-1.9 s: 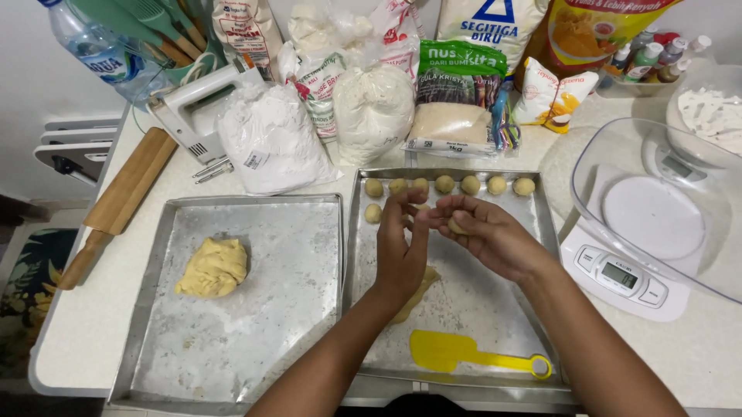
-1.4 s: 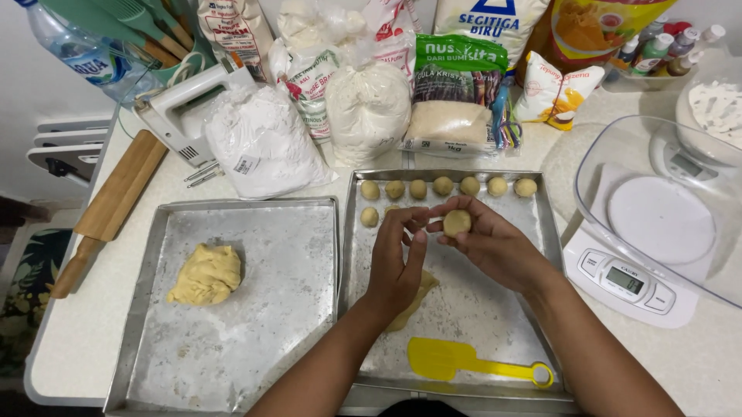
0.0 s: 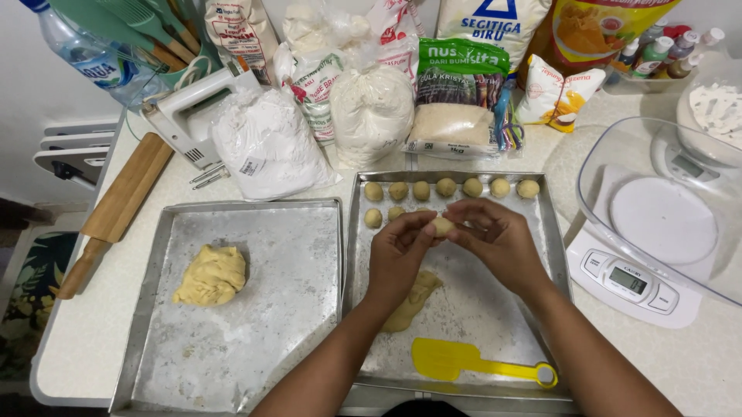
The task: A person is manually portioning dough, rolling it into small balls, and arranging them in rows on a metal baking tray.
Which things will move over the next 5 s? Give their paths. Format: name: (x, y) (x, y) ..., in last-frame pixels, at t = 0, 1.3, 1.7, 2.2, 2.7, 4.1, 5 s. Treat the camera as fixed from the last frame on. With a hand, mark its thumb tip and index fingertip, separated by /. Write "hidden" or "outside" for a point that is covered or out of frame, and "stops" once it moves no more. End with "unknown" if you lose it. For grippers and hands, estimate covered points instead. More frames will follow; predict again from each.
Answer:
left hand: (435, 225)/(436, 215) (437, 238)/(440, 229) (433, 232)/(427, 232) (445, 232)/(444, 228) (431, 226)/(429, 216) (434, 230)/(436, 219) (434, 227)/(425, 204)
right hand: (445, 237)/(446, 208) (457, 234)/(446, 224) (437, 248)/(440, 213) (449, 234)/(453, 218) (437, 252)/(432, 221) (442, 241)/(445, 220) (440, 237)/(428, 218)

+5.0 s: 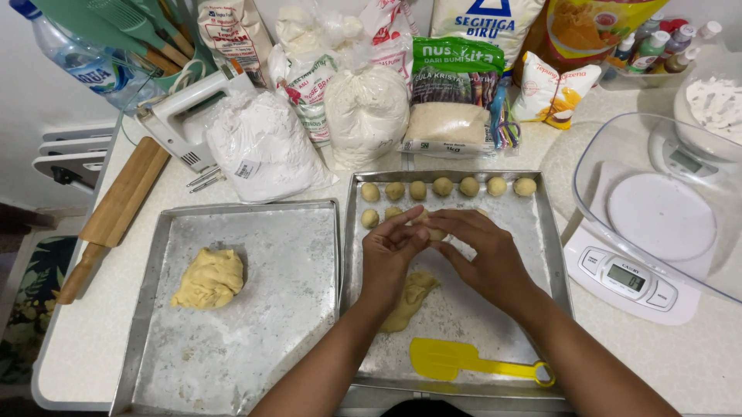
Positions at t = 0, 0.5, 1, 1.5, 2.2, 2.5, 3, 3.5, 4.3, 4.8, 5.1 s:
small dough ball: (434, 232) (441, 234) (506, 219) hidden hidden hidden (506, 220) (504, 226) stops
long piece of dough: (408, 301) (408, 301) (408, 301) (408, 301) (415, 298) (417, 298) (416, 298) (416, 298) (428, 292) (491, 356) (487, 325)
left hand: (431, 231)/(422, 207) (427, 228)/(422, 198) (412, 227)/(422, 203) (406, 281)/(406, 263) (420, 306)/(414, 285) (423, 308)/(414, 287) (425, 319)/(411, 273) (413, 323)/(405, 294) (459, 333)/(426, 266) (505, 373)/(519, 367) (477, 343)/(483, 310)
right hand: (436, 241)/(424, 221) (439, 243)/(433, 218) (511, 224)/(504, 210) (465, 239)/(458, 211) (471, 226)/(444, 205) (492, 231)/(489, 226) (504, 237)/(503, 203) (455, 254)/(446, 233) (424, 296)/(420, 274) (538, 352)/(518, 357) (514, 226)/(514, 287)

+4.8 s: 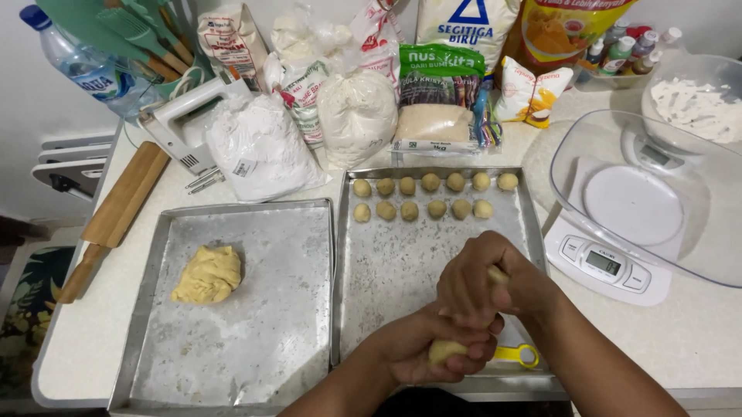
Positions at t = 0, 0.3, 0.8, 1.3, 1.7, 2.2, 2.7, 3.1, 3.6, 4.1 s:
long piece of dough: (467, 316) (468, 297) (478, 315) (487, 300) (485, 308) (483, 304) (421, 286) (419, 282) (407, 279) (399, 282)
yellow plastic spatula: (496, 352) (496, 352) (496, 352) (496, 352) (496, 352) (496, 352) (496, 352) (496, 352) (455, 340) (480, 268)
left hand: (483, 335)/(495, 331) (460, 317)/(466, 287) (458, 299)/(492, 343) (483, 343)/(464, 313) (468, 377)/(482, 348) (466, 362)/(461, 340) (412, 304)/(395, 297) (408, 309)/(385, 268) (447, 269)/(444, 255) (452, 270)/(445, 263)
right hand: (501, 298)/(490, 314) (488, 204)/(488, 258) (505, 287)/(502, 272) (534, 184)/(533, 241) (527, 224)/(517, 239) (591, 190)/(566, 244) (441, 258)/(442, 256) (445, 268)/(447, 259) (448, 348)/(450, 314) (488, 278)/(477, 258)

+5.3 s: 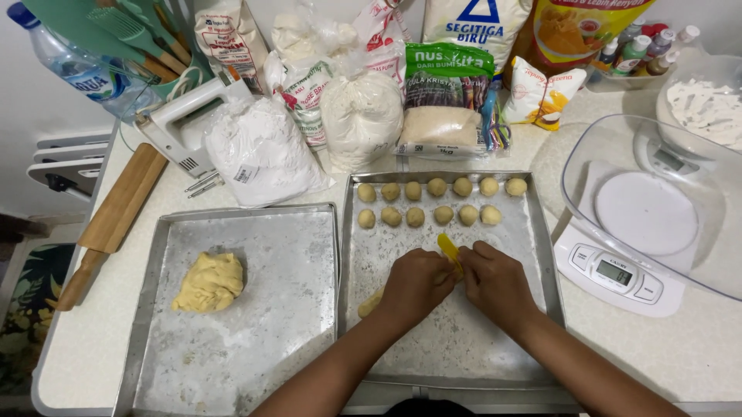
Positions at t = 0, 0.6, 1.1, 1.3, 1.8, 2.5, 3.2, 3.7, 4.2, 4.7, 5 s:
long piece of dough: (406, 288) (409, 295) (412, 297) (413, 303) (410, 305) (409, 309) (406, 295) (404, 291) (409, 304) (405, 301) (380, 312)
yellow plastic spatula: (457, 262) (481, 276) (458, 270) (458, 271) (515, 288) (476, 290) (469, 283) (436, 255) (503, 278) (530, 299) (523, 300)
left hand: (455, 277)/(454, 273) (458, 280)/(447, 274) (459, 279)/(445, 275) (458, 275)/(445, 272) (447, 273)/(442, 266) (459, 287)/(452, 272) (449, 280)/(446, 272) (452, 283)/(443, 271) (436, 274)/(440, 255) (441, 277)/(449, 265) (444, 284)/(481, 263)
right hand: (466, 259)/(463, 269) (481, 256)/(478, 264) (462, 269)/(463, 275) (463, 267)/(466, 274) (505, 248)/(501, 245) (477, 274)/(475, 272) (473, 274)/(470, 280) (450, 264)/(447, 267) (489, 256)/(482, 245) (524, 262)/(521, 239) (516, 260)/(515, 229)

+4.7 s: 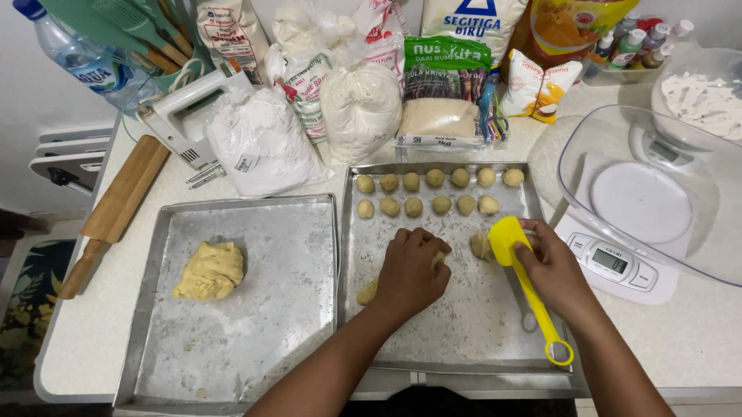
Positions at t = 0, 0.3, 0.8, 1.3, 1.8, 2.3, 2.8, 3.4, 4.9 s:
long piece of dough: (401, 276) (417, 262) stops
yellow plastic spatula: (523, 276) (515, 276) (509, 289) stops
small lump of dough: (479, 244) (479, 244) (479, 244) (463, 247) (442, 230) (430, 234) (426, 236) (434, 260) (437, 237)
left hand: (438, 264)/(447, 253) (441, 271)/(478, 249) (443, 270)/(478, 247) (439, 265)/(451, 249) (452, 246)/(444, 213) (439, 238)/(433, 234) (426, 228)/(422, 237) (447, 263)/(442, 258) (442, 243)/(423, 226)
right hand: (519, 248)/(517, 227) (511, 246)/(510, 216) (515, 262)/(517, 238) (468, 260)/(467, 235) (453, 229)/(448, 216) (440, 232)/(435, 227) (443, 235)/(441, 229) (450, 250)/(467, 233) (443, 245)/(434, 227)

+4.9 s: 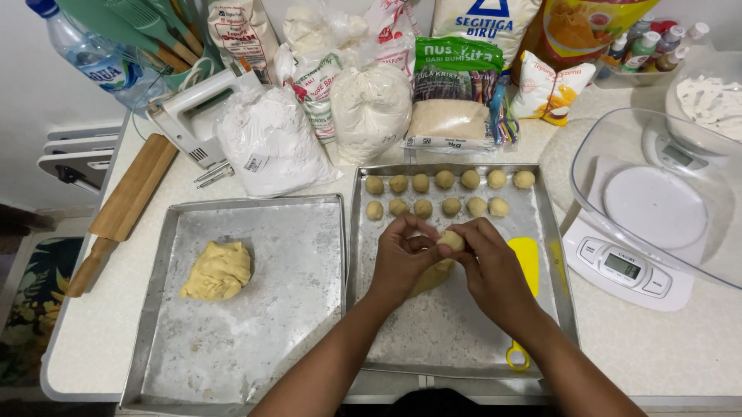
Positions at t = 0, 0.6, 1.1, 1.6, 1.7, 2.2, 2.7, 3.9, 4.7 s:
small lump of dough: (451, 242) (456, 250) (660, 202) (666, 201) (666, 201) (666, 201) (666, 201) (475, 229) (450, 231)
left hand: (453, 248)/(433, 230) (453, 250)/(450, 244) (444, 246)/(450, 236) (457, 267)/(450, 254) (456, 270)/(449, 256) (453, 266)/(443, 260) (457, 266)/(444, 263) (445, 237)/(449, 214) (432, 223)/(440, 221)
right hand: (453, 249)/(445, 231) (461, 251)/(456, 238) (673, 195)/(677, 196) (501, 260)/(490, 251) (490, 267)/(477, 258) (479, 267)/(470, 259) (479, 267)/(471, 263) (474, 246)/(481, 188) (449, 245)/(446, 221)

